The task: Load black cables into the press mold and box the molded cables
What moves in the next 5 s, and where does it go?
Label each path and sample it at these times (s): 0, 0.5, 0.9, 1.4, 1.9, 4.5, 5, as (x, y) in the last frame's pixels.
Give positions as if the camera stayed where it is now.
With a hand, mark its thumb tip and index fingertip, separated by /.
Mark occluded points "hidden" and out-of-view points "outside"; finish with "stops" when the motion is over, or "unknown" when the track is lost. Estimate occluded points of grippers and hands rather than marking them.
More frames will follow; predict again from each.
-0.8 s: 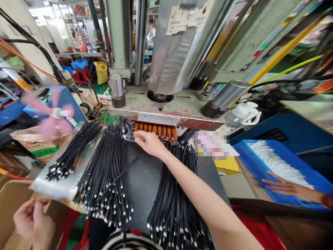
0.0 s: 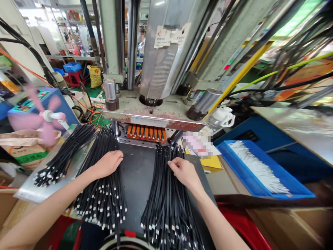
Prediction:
pair of black cables: hidden (152, 147) (143, 143) (112, 155) (117, 157) (125, 166) (125, 166)
left hand: (122, 158)/(121, 160) (149, 151)/(154, 151) (143, 133)/(137, 138) (93, 140)/(91, 143) (99, 141)/(97, 145) unknown
right hand: (168, 161)/(170, 167) (160, 160)/(154, 161) (137, 163)/(138, 169) (130, 187)/(128, 185) (118, 187)/(115, 187) unknown

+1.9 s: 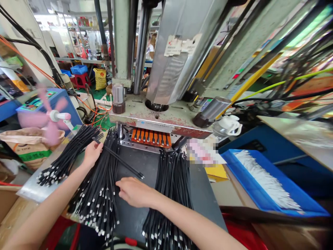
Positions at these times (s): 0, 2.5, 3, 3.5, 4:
bunch of black cables: (151, 137) hidden (149, 139) (149, 139) (156, 152)
pair of black cables: (120, 160) (128, 170) stops

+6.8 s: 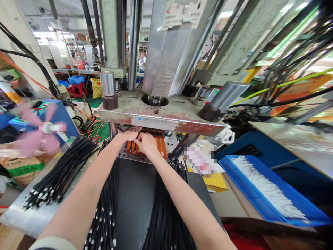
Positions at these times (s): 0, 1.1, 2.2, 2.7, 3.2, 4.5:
pair of black cables: hidden hidden (154, 134) (145, 139) (141, 145) (145, 142)
left hand: (140, 128)/(141, 128) (118, 149)/(119, 148) (160, 130)/(159, 125) (141, 158)/(146, 149) (147, 130)/(146, 130) (143, 155)/(138, 159)
right hand: (135, 140)/(138, 140) (177, 170)/(175, 171) (142, 142)/(142, 144) (146, 137)/(142, 137) (144, 140)/(145, 140) (173, 177)/(175, 181)

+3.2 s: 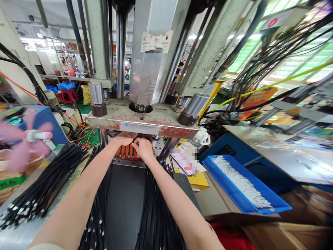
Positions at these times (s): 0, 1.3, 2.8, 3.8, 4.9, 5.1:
pair of black cables: hidden (126, 178) (143, 144) (140, 150) (141, 148) (141, 148)
left hand: (136, 135)/(135, 135) (132, 159)/(128, 163) (138, 163)/(144, 156) (145, 135)/(143, 132) (115, 156)/(114, 159) (124, 158)/(122, 160)
right hand: (134, 145)/(135, 145) (161, 179)/(163, 182) (141, 142)/(141, 143) (144, 145)/(142, 144) (153, 179)/(156, 185) (157, 179)/(159, 187)

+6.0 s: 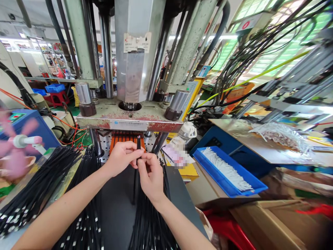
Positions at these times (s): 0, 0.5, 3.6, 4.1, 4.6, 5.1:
pair of black cables: (137, 163) (150, 137) (141, 143) stops
left hand: (145, 151)/(141, 154) (151, 138)/(153, 133) unknown
right hand: (140, 161)/(138, 161) (141, 144)/(142, 148) unknown

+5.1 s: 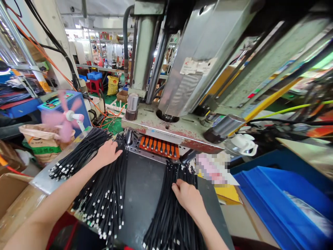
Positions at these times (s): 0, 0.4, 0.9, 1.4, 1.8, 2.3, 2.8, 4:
pair of black cables: hidden hidden (148, 163) (124, 165) (122, 167) (120, 166) (120, 167) (131, 181)
left hand: (120, 151)/(117, 149) (123, 144)/(120, 147) (161, 152)/(158, 156) (116, 140)/(111, 145) (110, 141)/(108, 144) (109, 141)/(106, 137) (109, 141)/(108, 139) unknown
right hand: (175, 184)/(177, 190) (173, 183)/(168, 181) (153, 167)/(146, 172) (140, 190)/(141, 192) (141, 151)/(138, 144) (205, 177)/(202, 177) (202, 176)/(200, 175) unknown

